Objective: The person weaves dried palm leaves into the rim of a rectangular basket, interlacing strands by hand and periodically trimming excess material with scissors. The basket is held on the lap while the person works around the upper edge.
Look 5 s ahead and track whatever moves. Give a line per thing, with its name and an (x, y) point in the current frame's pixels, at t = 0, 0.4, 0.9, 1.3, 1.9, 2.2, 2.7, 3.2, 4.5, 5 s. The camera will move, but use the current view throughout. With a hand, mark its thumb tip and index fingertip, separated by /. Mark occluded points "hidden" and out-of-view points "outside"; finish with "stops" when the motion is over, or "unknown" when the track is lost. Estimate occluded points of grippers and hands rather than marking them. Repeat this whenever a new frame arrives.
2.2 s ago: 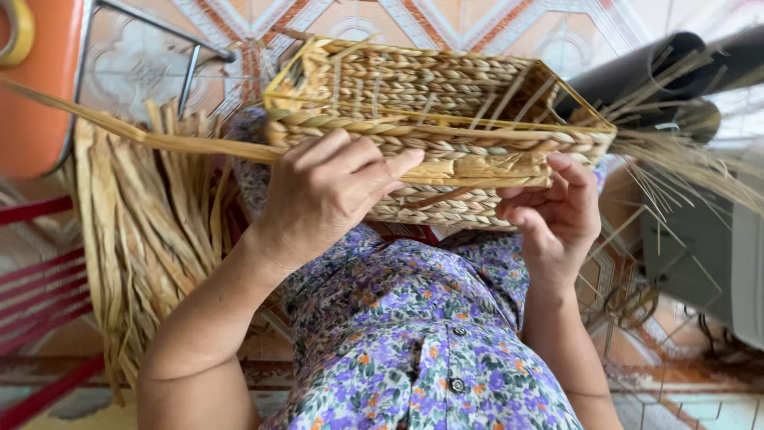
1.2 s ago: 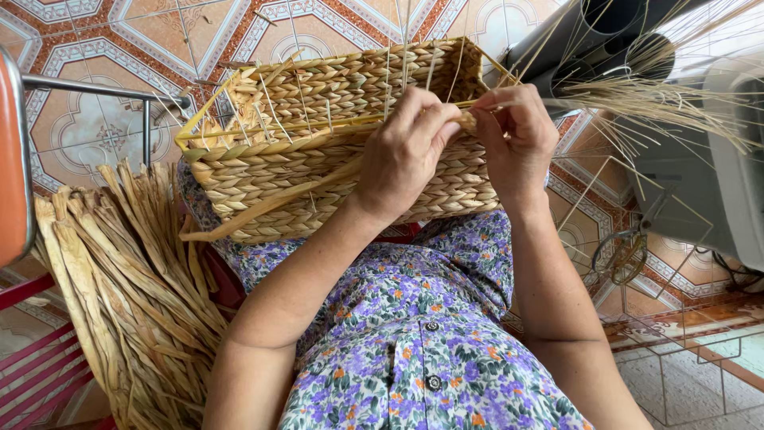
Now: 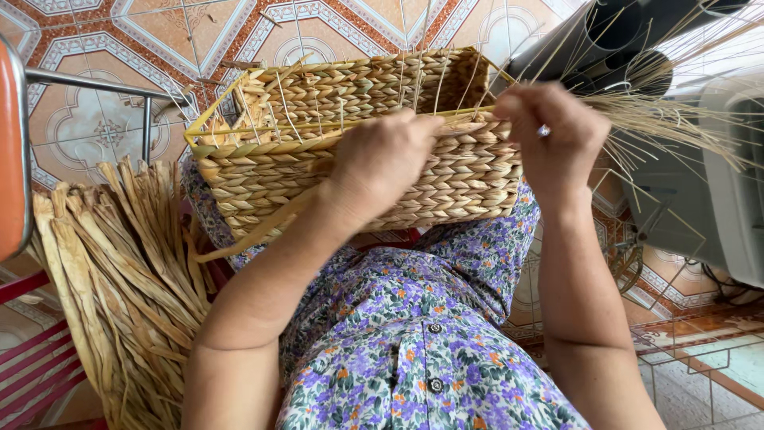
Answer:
long tan dried leaf strand: (304, 201) (294, 209) (308, 220) (299, 233) (301, 193) (260, 125) (240, 158) (285, 213) (267, 178) (274, 238)
short dried leaf strand: (460, 128) (399, 71) (376, 126) (330, 139) (331, 140) (364, 136) (431, 129) (418, 169) (453, 57) (387, 120)
left hand: (425, 136)/(436, 123) (462, 134)/(447, 131) (445, 139)/(445, 124) (423, 143)/(406, 135) (412, 131)/(413, 123) (416, 131)/(393, 112) (441, 107)/(441, 101) (394, 149)/(372, 134) (429, 106)/(422, 101) (382, 126)/(376, 121)
right hand: (495, 93)/(498, 94) (468, 106)/(472, 103) (451, 108)/(451, 105) (458, 109)/(461, 108) (483, 105)/(479, 103) (436, 116)/(439, 106) (458, 101)/(461, 90) (439, 108)/(444, 108) (439, 106)/(445, 99) (418, 121)/(422, 109)

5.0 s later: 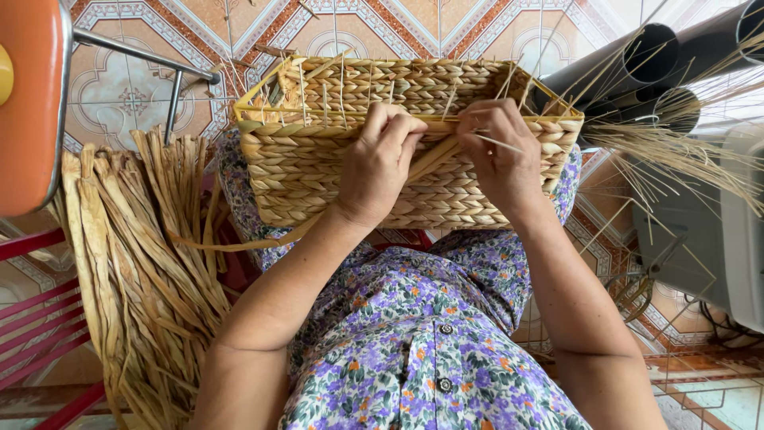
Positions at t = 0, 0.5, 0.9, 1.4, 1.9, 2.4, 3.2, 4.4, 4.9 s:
long tan dried leaf strand: (304, 227) (315, 213) (254, 153) (320, 48) (297, 34) (293, 162) (271, 170) (414, 146) (402, 152)
short dried leaf strand: (430, 125) (382, 128) hidden hidden hidden (415, 164) hidden hidden hidden
left hand: (425, 131)/(420, 125) (420, 152)/(427, 141) (408, 144)/(401, 132) (429, 147)/(418, 122) (447, 114)/(451, 105) (408, 146)/(389, 131) (412, 129)/(389, 117) (430, 135)/(421, 126) (423, 128)/(410, 117)
right hand: (461, 130)/(468, 119) (476, 124)/(480, 108) (437, 145)/(438, 122) (453, 121)/(459, 114) (462, 113)/(471, 106) (450, 118)/(455, 115) (432, 123)/(433, 111) (433, 94)/(419, 86) (418, 113)/(418, 120)

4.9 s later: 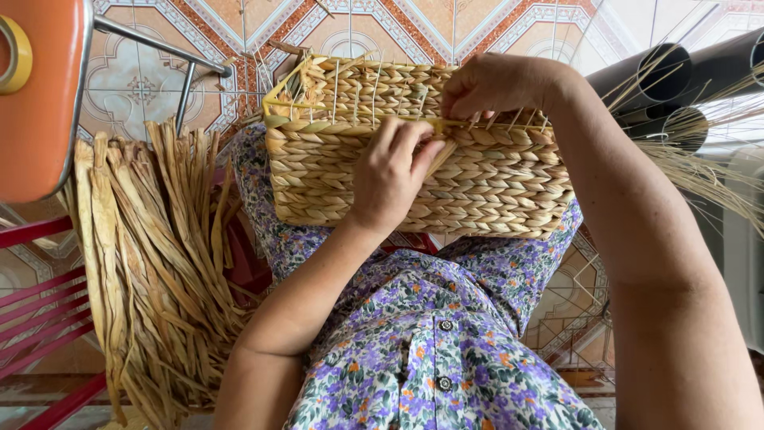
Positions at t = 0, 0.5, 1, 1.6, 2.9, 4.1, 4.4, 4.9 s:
pale dried leaf strand: hidden hidden hidden hidden hidden hidden (242, 219) (297, 201)
left hand: (441, 135)/(429, 123) (428, 139)/(417, 123) (416, 139)/(414, 136) (398, 129)/(395, 129) (242, 150)/(232, 143) (58, 238)/(25, 229) (370, 225)/(382, 208) (412, 213)/(412, 184)
right hand: (435, 120)/(434, 126) (423, 121)/(420, 116) (487, 102)/(493, 108) (485, 135)/(486, 129) (600, 169)/(601, 173) (501, 198)/(502, 199) (404, 250)/(412, 222) (424, 208)/(432, 197)

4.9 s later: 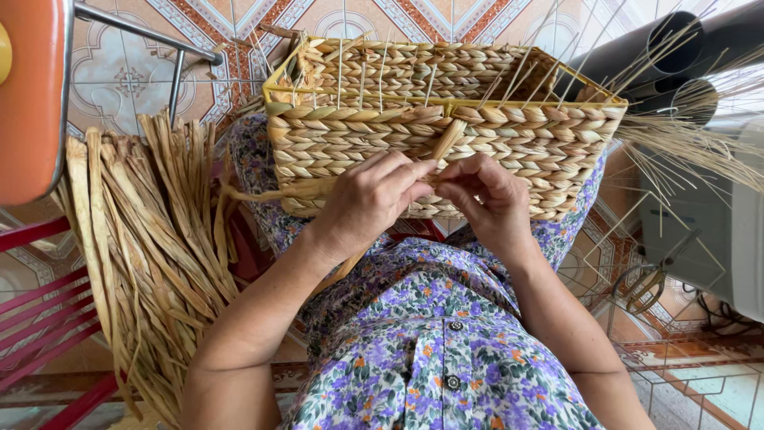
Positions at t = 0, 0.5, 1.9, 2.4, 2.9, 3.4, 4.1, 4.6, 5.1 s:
long tan dried leaf strand: (442, 146) (442, 146) (441, 133) (403, 237) (402, 229) (400, 211) stops
pale dried leaf strand: (310, 188) (317, 217) (288, 259) (388, 241) (387, 221) (354, 252) (305, 229) (419, 139) (415, 140)
left hand: (430, 196)/(430, 166) (437, 129)/(427, 118) (436, 114)/(432, 93) (435, 121)/(436, 94) (430, 130)/(436, 102) (420, 118)/(425, 97) (419, 116)/(404, 92) (418, 109)/(407, 112) (413, 108)/(401, 111)
right hand: (442, 191)/(451, 179) (464, 112)/(471, 107) (453, 108)/(460, 103) (456, 107)/(460, 98) (457, 116)/(463, 99) (454, 108)/(463, 106) (458, 110)/(467, 108) (463, 115)/(468, 105) (463, 108)/(470, 104)

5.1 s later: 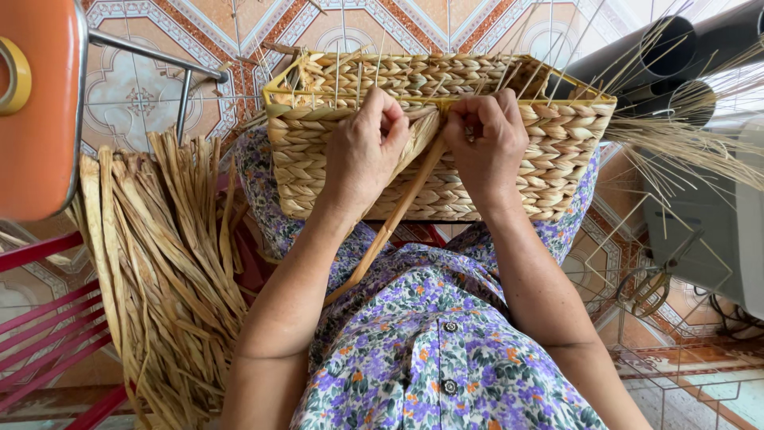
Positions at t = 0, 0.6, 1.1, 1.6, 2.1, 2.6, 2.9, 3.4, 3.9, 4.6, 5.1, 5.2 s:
long tan dried leaf strand: (400, 209) (395, 210) (438, 131) (375, 99) (458, 23) (294, 121) (294, 113) (285, 119) (272, 106) (409, 120) (370, 200) (364, 210)
pale dried leaf strand: (412, 146) (311, 202) (329, 157) (359, 132) (373, 138) (387, 145) (406, 134) (418, 115) (328, 97) (336, 92) (276, 115) (275, 152)
left hand: (407, 114)/(396, 117) (412, 119)/(397, 108) (424, 135)/(419, 125) (363, 105)/(346, 90) (430, 97)/(430, 94) (374, 126)/(356, 124) (408, 143)/(381, 119) (393, 109)/(398, 98) (413, 149)/(389, 134) (406, 100)/(404, 94) (388, 111)/(370, 79) (382, 113)/(360, 94)
right hand: (456, 113)/(462, 109) (473, 122)/(481, 112) (467, 114)/(477, 103) (426, 108)/(432, 96) (451, 95)/(453, 88) (429, 100)/(437, 96) (430, 94)/(441, 93) (467, 74)/(462, 77) (421, 99)/(424, 86) (427, 91)/(431, 78) (412, 109)/(409, 91) (411, 111)/(414, 99)

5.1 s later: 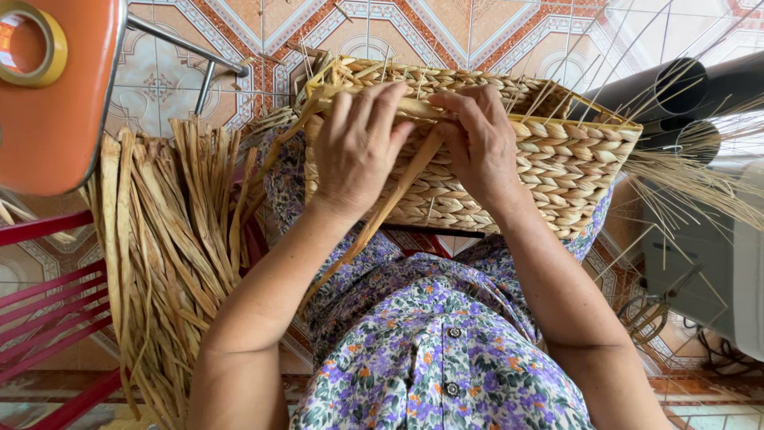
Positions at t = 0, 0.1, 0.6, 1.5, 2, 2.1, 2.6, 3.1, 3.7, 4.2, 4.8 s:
long tan dried leaf strand: (388, 205) (382, 215) (384, 213) (241, 149) (395, 98) (378, 76) (349, 1) (322, 113) (267, 161) (273, 147) (389, 116)
pale dried leaf strand: (304, 113) (299, 150) (388, 126) (385, 124) (384, 123) (380, 118) (293, 120) (337, 125) (389, 131) (407, 134) (385, 101)
left hand: (415, 120)/(403, 88) (408, 122)/(391, 102) (369, 132)/(350, 139) (374, 106)/(380, 101) (381, 74)/(384, 74) (363, 67)/(346, 67) (421, 94)/(419, 87) (424, 92)/(422, 92) (378, 111)/(357, 99) (392, 142)/(372, 112) (379, 97)/(367, 110)
right hand: (440, 121)/(440, 104) (438, 123)/(444, 111) (441, 106)/(453, 108) (416, 118)/(421, 102) (422, 113)/(429, 107) (426, 109)/(434, 105) (445, 94)/(443, 94) (450, 91)/(441, 84) (434, 108)/(442, 106) (434, 92)/(441, 91) (410, 113)/(411, 100)

